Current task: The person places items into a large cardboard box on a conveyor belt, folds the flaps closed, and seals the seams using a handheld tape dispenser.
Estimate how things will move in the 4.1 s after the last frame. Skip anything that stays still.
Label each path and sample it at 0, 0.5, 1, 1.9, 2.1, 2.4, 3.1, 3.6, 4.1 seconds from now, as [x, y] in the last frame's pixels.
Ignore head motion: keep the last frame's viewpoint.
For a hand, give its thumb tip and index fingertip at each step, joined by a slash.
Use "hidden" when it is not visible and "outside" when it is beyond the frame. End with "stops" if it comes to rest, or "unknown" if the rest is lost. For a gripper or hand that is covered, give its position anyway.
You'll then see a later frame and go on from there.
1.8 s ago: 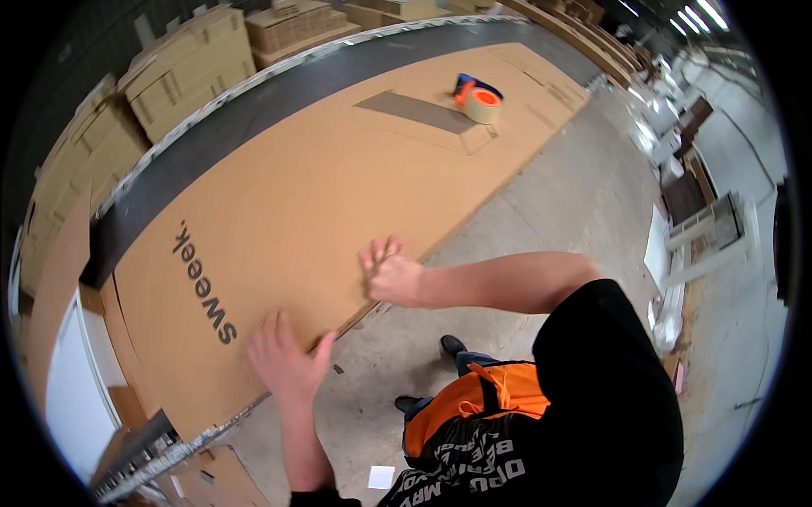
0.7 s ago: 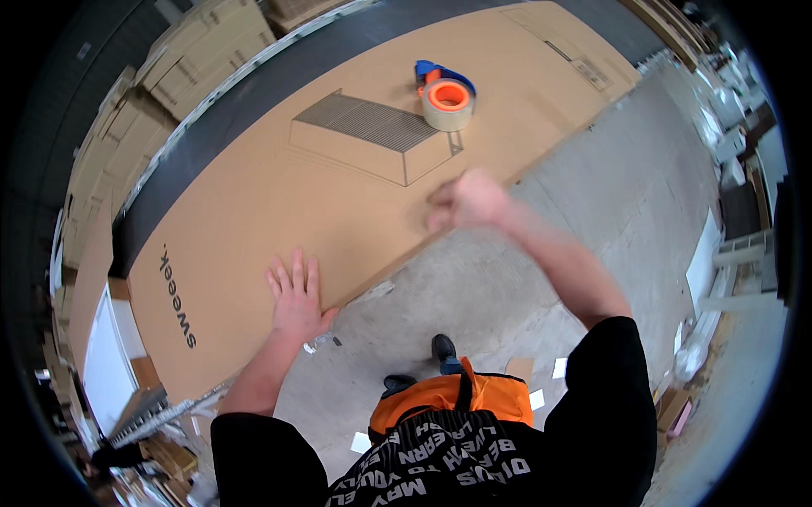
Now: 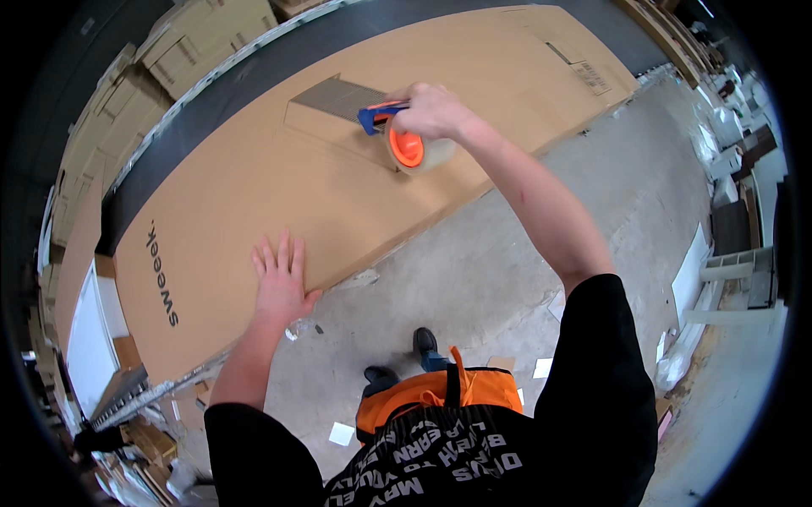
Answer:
blue and orange tape dispenser: [406, 137] [460, 254] [433, 277] [288, 254] [337, 305] [371, 306] [347, 88] [286, 191] [182, 256]
left hand: [316, 296]/[294, 240] [317, 292]/[297, 238] [316, 293]/[293, 237] [331, 276]/[289, 223] [329, 279]/[316, 222] [337, 279]/[331, 228] [336, 289]/[326, 244] [230, 358]/[196, 325] [213, 353]/[195, 333]
right hand: [405, 129]/[404, 111] [468, 268]/[467, 249] [436, 297]/[438, 282] [324, 233]/[334, 214] [368, 300]/[368, 282] [363, 314]/[364, 300] [373, 92]/[375, 73] [353, 156]/[352, 145] [210, 207]/[201, 190]

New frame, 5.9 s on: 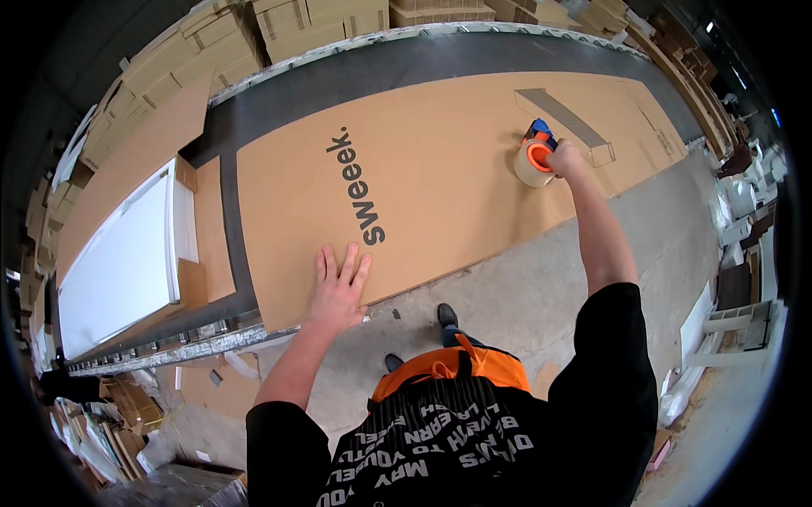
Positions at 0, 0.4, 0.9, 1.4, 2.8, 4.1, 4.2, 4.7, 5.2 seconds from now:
blue and orange tape dispenser: [537, 155] [412, 201] [440, 324] [481, 350] [582, 272] [569, 290] [566, 267] [532, 243] [528, 241]
left hand: [361, 309]/[364, 256] [359, 305]/[357, 249] [359, 300]/[359, 246] [363, 303]/[363, 248] [536, 227]/[537, 179] [455, 277]/[458, 276] [343, 309]/[346, 308] [309, 311]/[292, 313] [377, 308]/[359, 262]
right hand: [541, 157]/[551, 156] [415, 202]/[413, 177] [433, 325]/[438, 312] [472, 349]/[473, 333] [533, 305]/[533, 295] [577, 297]/[555, 288] [581, 274]/[554, 270] [558, 250]/[527, 246] [546, 256]/[522, 249]

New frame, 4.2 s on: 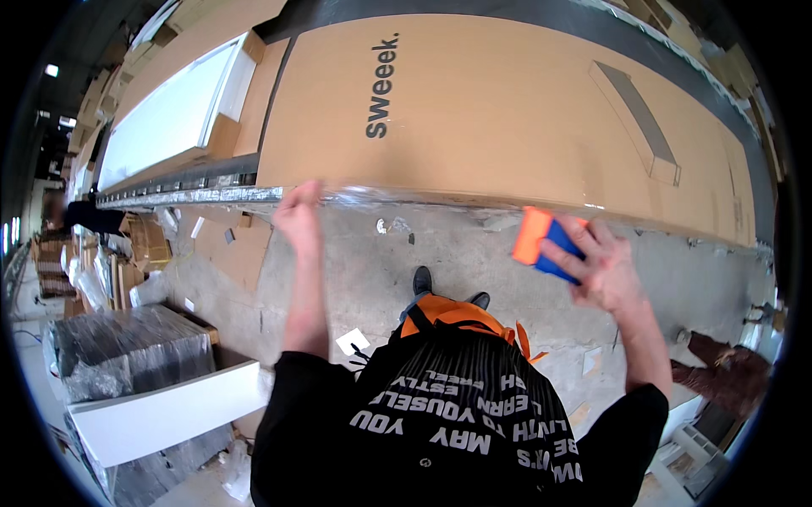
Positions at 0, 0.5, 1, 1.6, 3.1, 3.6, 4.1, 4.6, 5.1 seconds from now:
blue and orange tape dispenser: [549, 246] [537, 210] [527, 207] [639, 225] [709, 232] [709, 236] [749, 250] [738, 250] [750, 261]
left hand: [323, 189]/[327, 190] [306, 187]/[291, 184] [364, 207]/[362, 156] [393, 209]/[388, 150] [650, 222]/[662, 191] [653, 223]/[670, 195] [681, 233]/[688, 200] [726, 238]/[731, 219] [721, 244]/[729, 218]
right hand: [573, 273]/[540, 246] [564, 235]/[530, 210] [549, 234]/[525, 212] [646, 246]/[633, 227] [707, 245]/[706, 235] [705, 247]/[705, 239] [746, 258]/[744, 250] [735, 250]/[736, 243] [752, 270]/[752, 255]

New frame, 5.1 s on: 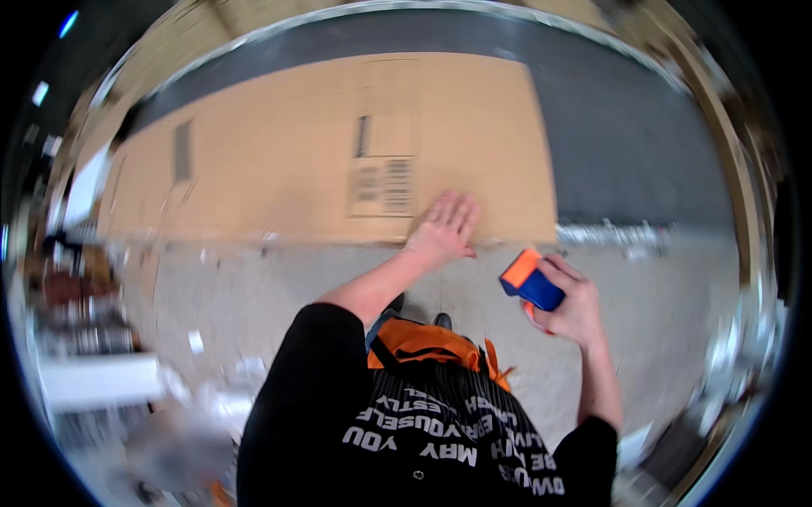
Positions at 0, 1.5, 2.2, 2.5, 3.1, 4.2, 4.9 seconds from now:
long brown sweeek cardboard box: [273, 158] [273, 158] [262, 161] [248, 173] [249, 162] [280, 127] [328, 108]
blue and orange tape dispenser: [532, 284] hidden hidden hidden hidden [199, 143] [201, 269]
left hand: [465, 254]/[464, 204] [178, 220]/[162, 204] [128, 217]/[128, 226] [117, 224]/[125, 228] [121, 225]/[129, 224] [146, 149]/[149, 150] [255, 161]/[255, 126]

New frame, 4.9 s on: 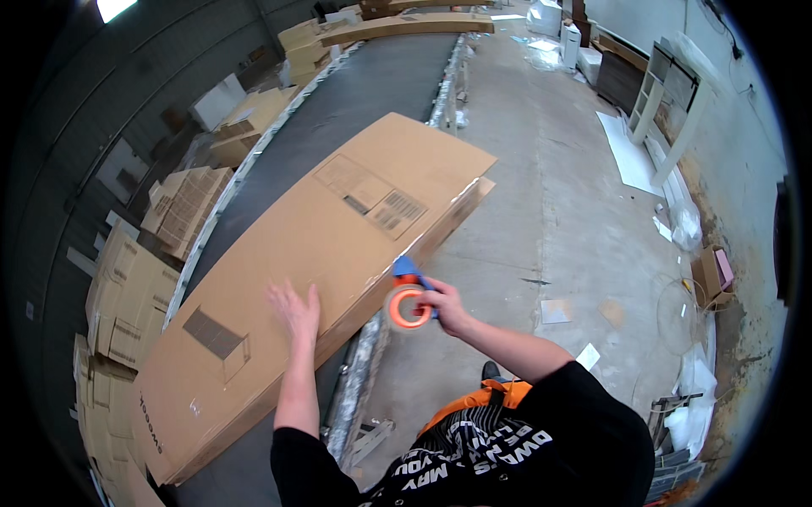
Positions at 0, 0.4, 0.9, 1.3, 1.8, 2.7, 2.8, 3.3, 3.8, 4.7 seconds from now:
long brown sweeek cardboard box: [279, 285] [295, 260] [303, 261] [296, 283] [284, 292] [428, 273] [417, 275] [391, 298] [404, 252] [307, 249]
blue and orange tape dispenser: [410, 298] [542, 244] [426, 148] [459, 278] stops
left hand: [314, 287]/[281, 276] [374, 242]/[351, 230] [375, 256]/[350, 246] [384, 262]/[354, 278] [390, 225]/[369, 253] [549, 332]/[514, 344] [545, 339]/[516, 346] [544, 349]/[517, 351] [564, 334]/[542, 331] [451, 271]/[406, 258]
right hand: [421, 298]/[411, 283] [547, 248]/[542, 236] [416, 180]/[413, 171] [360, 208]/[358, 207] [359, 142]/[357, 144] [497, 212]/[489, 195] [500, 215]/[487, 202] [516, 214]/[503, 219] [505, 206]/[492, 200] [406, 187]/[393, 179]

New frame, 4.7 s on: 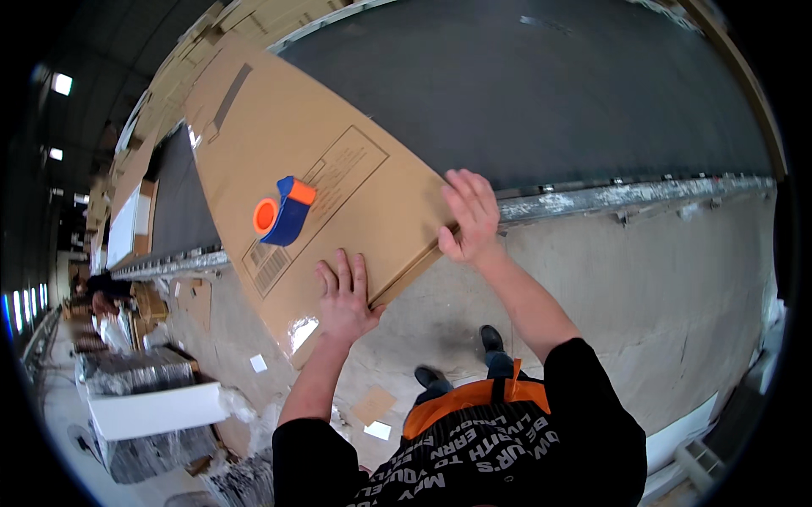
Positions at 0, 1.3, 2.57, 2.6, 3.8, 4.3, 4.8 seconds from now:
blue and orange tape dispenser: [283, 213] [471, 271] [294, 311] [293, 311] [523, 238] [407, 332] [339, 375]
left hand: [382, 307]/[359, 255] [388, 293]/[375, 243] [350, 334]/[302, 290] [352, 335]/[303, 290] [328, 361]/[320, 331] [439, 294]/[457, 275] [389, 309]/[396, 290]
right hand: [450, 216]/[453, 189] [478, 258]/[482, 237] [310, 310]/[318, 292] [308, 307]/[316, 291] [530, 247]/[507, 235] [409, 327]/[416, 296] [349, 378]/[364, 350]

